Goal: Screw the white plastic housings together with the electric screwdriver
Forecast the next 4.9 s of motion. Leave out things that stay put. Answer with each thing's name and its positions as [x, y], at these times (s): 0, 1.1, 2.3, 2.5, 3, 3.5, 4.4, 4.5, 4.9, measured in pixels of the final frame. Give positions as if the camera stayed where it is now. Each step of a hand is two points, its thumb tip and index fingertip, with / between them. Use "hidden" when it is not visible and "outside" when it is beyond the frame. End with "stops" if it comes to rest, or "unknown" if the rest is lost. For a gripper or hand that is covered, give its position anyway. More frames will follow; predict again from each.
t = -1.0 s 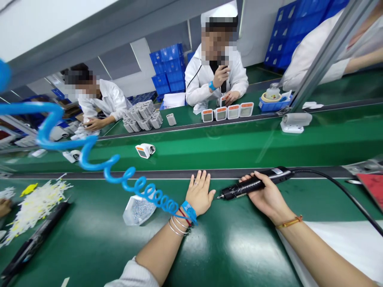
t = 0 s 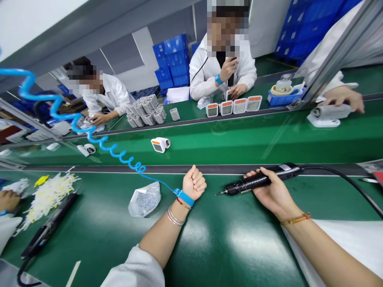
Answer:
black electric screwdriver: [260, 179] [260, 179] [260, 179] [260, 179] [259, 179] [265, 178] [268, 179] stops
white plastic housing with grey cuff: [160, 144] [160, 144] [160, 144] [160, 144] [202, 141] [204, 201] [200, 216] stops
left hand: [195, 166]/[192, 179] [215, 196]/[204, 179] [215, 189]/[206, 178] [197, 168]/[193, 175] [211, 143]/[197, 131] [203, 216]/[205, 185] [146, 200]/[147, 201] [143, 200]/[145, 200] [160, 195]/[164, 194]
right hand: [259, 169]/[260, 169] [259, 169]/[261, 169] [259, 168]/[260, 169] [259, 168]/[261, 169] [260, 167]/[262, 168] [264, 167]/[267, 169] [266, 169]/[269, 171] stops

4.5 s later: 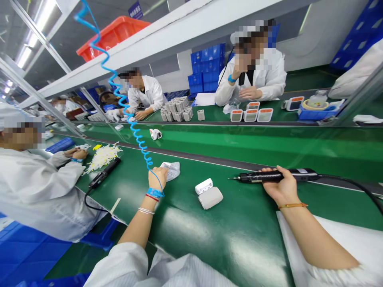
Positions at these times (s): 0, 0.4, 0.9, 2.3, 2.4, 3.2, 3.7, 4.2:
black electric screwdriver: [275, 176] [276, 176] [276, 177] [272, 178] [272, 178] [369, 185] [320, 176] [322, 176]
white plastic housing with grey cuff: [209, 195] [209, 195] [209, 195] [227, 213] [230, 211] [241, 197] stops
left hand: [168, 171]/[168, 172] [182, 170]/[184, 170] [228, 183]/[222, 182] [210, 216]/[222, 199] [216, 216]/[226, 198] [242, 199]/[239, 182] [240, 206]/[245, 190] [241, 206]/[247, 192]
right hand: [275, 168]/[278, 169] [276, 168]/[278, 170] [280, 168]/[280, 171] [275, 169]/[275, 171] [276, 169]/[277, 172] [344, 177]/[338, 164] [291, 175]/[291, 164] [287, 178]/[287, 166]

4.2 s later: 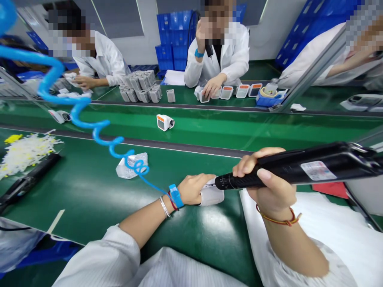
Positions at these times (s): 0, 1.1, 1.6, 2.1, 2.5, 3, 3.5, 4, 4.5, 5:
black electric screwdriver: [296, 167] [288, 163] [259, 158] [249, 160] [250, 159] [251, 160] [250, 160] [250, 160] [246, 161] [239, 163]
white plastic housing with grey cuff: [211, 192] [215, 195] [198, 176] [181, 116] stops
white plastic housing with grey cuff: [165, 122] [165, 122] [165, 122] [165, 122] [226, 126] [182, 190] stops
left hand: [210, 193]/[217, 178] [214, 193]/[219, 179] [191, 171]/[189, 164] [196, 122]/[186, 110] [210, 124]/[205, 126] [180, 180]/[184, 178] [138, 167]/[137, 169] [142, 160]/[143, 160] [199, 165]/[199, 164] [201, 168]/[200, 166]
right hand: [261, 170]/[261, 156] [258, 164]/[260, 156] [264, 149]/[262, 152] [254, 150]/[254, 153] [254, 148]/[253, 152] [251, 151]/[252, 154] [251, 152]/[253, 154] [251, 153]/[252, 155] [249, 153]/[249, 156] [243, 153]/[243, 157]

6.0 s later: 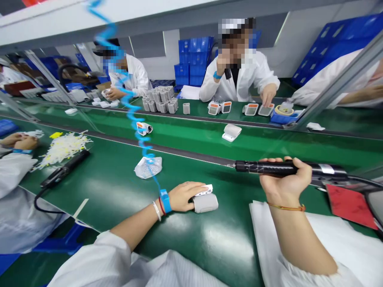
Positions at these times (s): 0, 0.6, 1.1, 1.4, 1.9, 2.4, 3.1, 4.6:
black electric screwdriver: [288, 169] [333, 179] [297, 174] [298, 174] [302, 177] [300, 176] [297, 174] [282, 172]
white plastic housing with grey cuff: [205, 199] [224, 199] [227, 200] [227, 200] [226, 198] [227, 198] [228, 198] [218, 183]
left hand: [197, 204]/[208, 191] [221, 199]/[223, 184] [223, 200]/[227, 187] [222, 199]/[227, 187] [222, 198]/[226, 185] [223, 199]/[227, 186] [225, 200]/[227, 187] [207, 180]/[203, 173]
right hand: [295, 161]/[289, 160] [313, 170]/[305, 162] [276, 166]/[274, 161] [276, 167]/[274, 162] [280, 170]/[278, 163] [276, 171]/[274, 164] [273, 169]/[274, 166] [285, 161]/[279, 161]

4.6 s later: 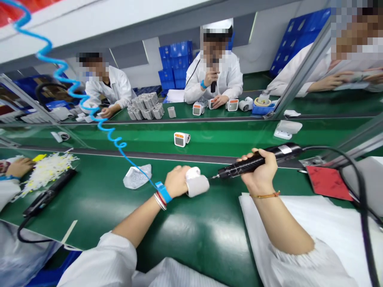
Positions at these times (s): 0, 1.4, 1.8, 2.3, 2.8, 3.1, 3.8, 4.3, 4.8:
black electric screwdriver: [259, 162] [244, 166] [244, 167] [242, 167] stops
white plastic housing with grey cuff: [197, 183] [163, 129] stops
white plastic housing with grey cuff: [182, 139] [178, 193] [185, 193] stops
left hand: [195, 181]/[191, 174] [178, 187]/[182, 183] [140, 178]/[138, 181] [157, 169]/[157, 169] [198, 174]/[202, 169] [200, 177]/[203, 172] [201, 177]/[202, 174] [201, 177]/[201, 175] [183, 187]/[195, 181]
right hand: [259, 152]/[255, 152] [244, 158]/[245, 161] [244, 158]/[245, 161] [244, 158]/[244, 161] [243, 159]/[242, 162] [240, 160]/[239, 163] [240, 160]/[239, 163] [240, 160]/[238, 163] [244, 159]/[242, 162]

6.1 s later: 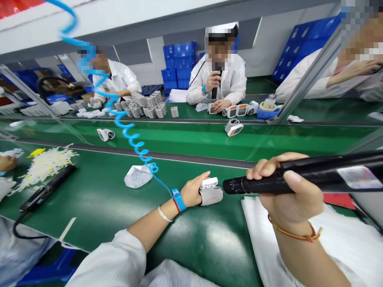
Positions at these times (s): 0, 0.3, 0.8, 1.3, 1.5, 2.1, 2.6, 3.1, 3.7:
black electric screwdriver: [308, 177] [288, 170] [276, 168] [272, 166] [271, 164] [272, 167] [271, 168] [264, 167] [259, 160]
white plastic housing with grey cuff: [210, 192] [210, 194] [211, 196] [212, 197] [212, 198] [212, 198] [212, 200] [210, 197] [198, 149]
left hand: [209, 193]/[211, 175] [208, 194]/[213, 183] [211, 195]/[216, 185] [211, 195]/[217, 185] [212, 195]/[217, 185] [212, 195]/[218, 185] [213, 195]/[217, 185] [208, 195]/[216, 183] [183, 149]/[182, 149]
right hand: [284, 168]/[286, 159] [259, 168]/[260, 159] [250, 166]/[251, 158] [249, 163]/[251, 158] [249, 161]/[250, 159] [251, 163]/[252, 158] [251, 165]/[251, 164] [263, 157]/[260, 155] [245, 153]/[249, 153]

